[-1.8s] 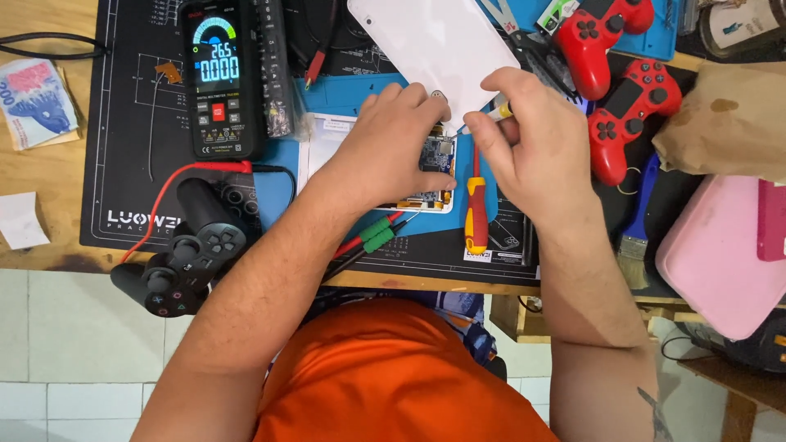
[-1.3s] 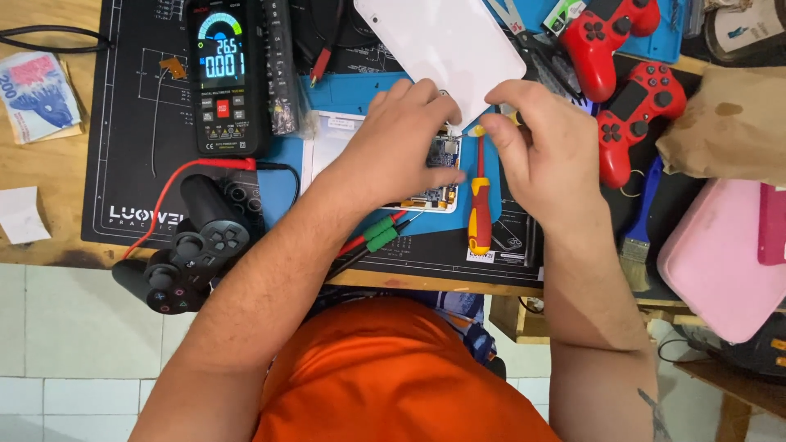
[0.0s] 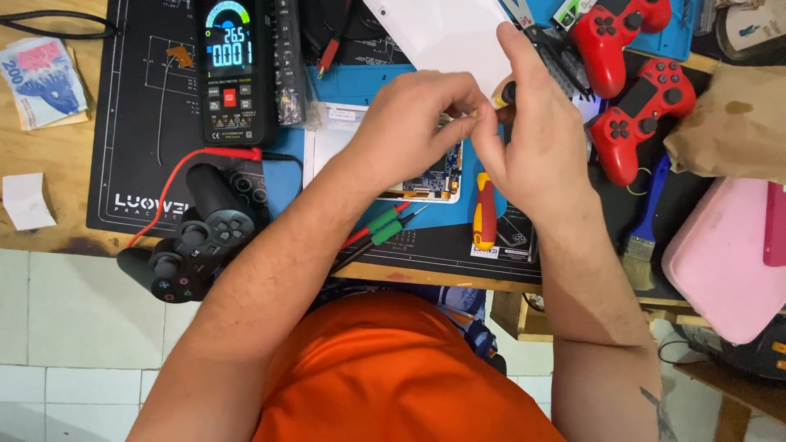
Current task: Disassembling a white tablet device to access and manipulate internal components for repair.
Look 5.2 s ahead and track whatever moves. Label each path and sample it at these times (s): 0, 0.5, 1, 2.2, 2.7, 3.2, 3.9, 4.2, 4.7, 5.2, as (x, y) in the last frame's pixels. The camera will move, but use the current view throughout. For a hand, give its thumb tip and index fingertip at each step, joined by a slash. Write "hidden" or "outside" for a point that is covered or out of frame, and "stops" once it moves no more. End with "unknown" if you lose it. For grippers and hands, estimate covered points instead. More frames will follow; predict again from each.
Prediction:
black game controller: (199, 241) (199, 241) (199, 241) (199, 241) (199, 241) (203, 252) (107, 104) (142, 105) (120, 134) (120, 134)
yellow and white precision screwdriver: (501, 101) (496, 108) (503, 105) (512, 113) (515, 116) (514, 128) (498, 118) (501, 117) (507, 109) (550, 99)
left hand: (475, 120)/(473, 117) (455, 115)/(471, 88) (389, 41)/(392, 19) (438, 83)/(444, 73) (433, 205)/(415, 168) (245, 277)/(188, 218) (142, 134)/(76, 66) (195, 124)/(135, 55) (443, 121)/(459, 99) (464, 135)/(454, 130)
right hand: (484, 106)/(504, 38) (483, 105)/(483, 80) (490, 102)/(493, 63) (498, 107)/(495, 90) (494, 104)/(499, 89) (507, 123)/(507, 88) (488, 120)/(488, 92) (478, 122)/(491, 89) (500, 118)/(496, 71) (540, 103)/(563, 62)

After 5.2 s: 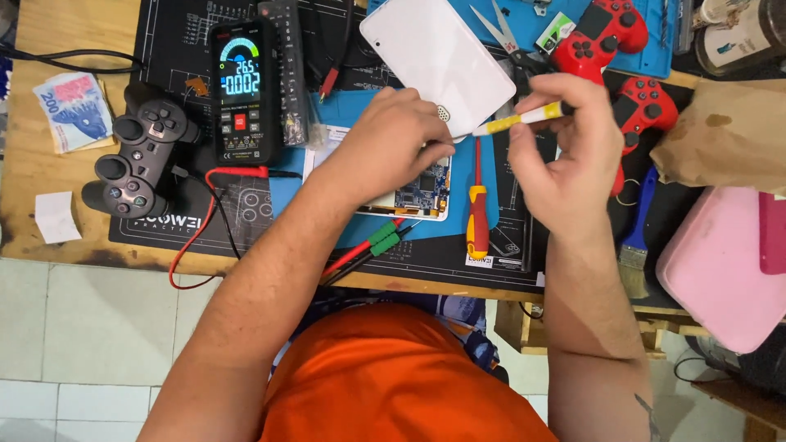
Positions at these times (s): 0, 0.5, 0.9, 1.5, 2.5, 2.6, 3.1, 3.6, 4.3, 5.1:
yellow and white precision screwdriver: (528, 117) (496, 153) (490, 152) (506, 146) (487, 168) (486, 168) (475, 171) (498, 151) (486, 163) (480, 182)
left hand: (455, 151)/(446, 147) (456, 130)/(441, 142) (421, 92)/(441, 84) (417, 84)/(443, 52) (431, 128)/(448, 108) (434, 129)/(446, 112) (438, 136)/(443, 117) (434, 136)/(432, 134) (433, 138)/(436, 125) (439, 144)/(440, 130)
right hand: (520, 120)/(536, 83) (492, 160)/(481, 131) (490, 156)/(478, 133) (506, 149)/(497, 126) (484, 169)/(476, 156) (481, 171)/(474, 157) (471, 174)/(464, 163) (497, 152)/(494, 143) (484, 163)/(480, 155) (460, 176)/(477, 173)

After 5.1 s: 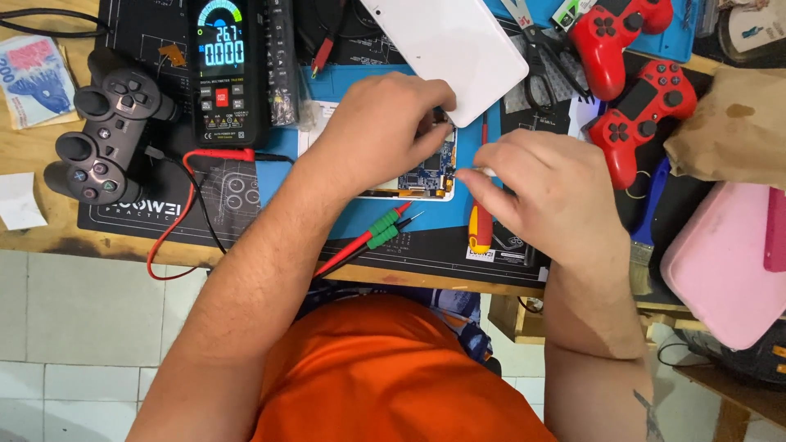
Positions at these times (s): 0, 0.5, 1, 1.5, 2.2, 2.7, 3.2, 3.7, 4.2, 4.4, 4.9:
yellow and white precision screwdriver: (489, 172) (481, 174) (489, 172) (495, 166) (495, 173) (496, 178) (503, 178) (499, 177) (578, 103) (582, 105) (570, 114)
left hand: (444, 128)/(446, 113) (441, 145)/(466, 133) (428, 120)/(406, 114) (408, 203)/(398, 129) (404, 200)/(399, 130) (400, 201)/(398, 130) (403, 204)/(402, 127) (403, 205)/(401, 128) (403, 204)/(400, 129) (411, 195)/(404, 131) (459, 114)/(455, 122)
right hand: (467, 165)/(486, 163) (467, 168)/(466, 151) (481, 168)/(470, 115) (478, 155)/(483, 139) (475, 169)/(478, 145) (487, 174)/(482, 154) (477, 171)/(492, 161) (478, 180)/(471, 159) (579, 98)/(589, 87) (580, 90)/(607, 83) (567, 96)/(602, 93)

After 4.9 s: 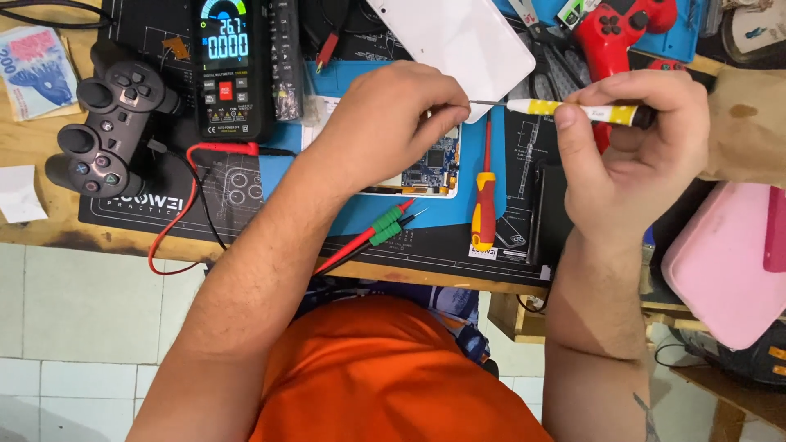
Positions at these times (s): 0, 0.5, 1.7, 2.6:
blue circuit board: (432, 160) (432, 160) (432, 160) (471, 97)
left hand: (463, 110)/(458, 119) (436, 97)/(432, 104) (408, 193)/(402, 126) (448, 74)/(452, 35)
right hand: (572, 93)/(608, 90) (578, 93)/(618, 91) (570, 99)/(597, 98) (476, 155)/(536, 46)

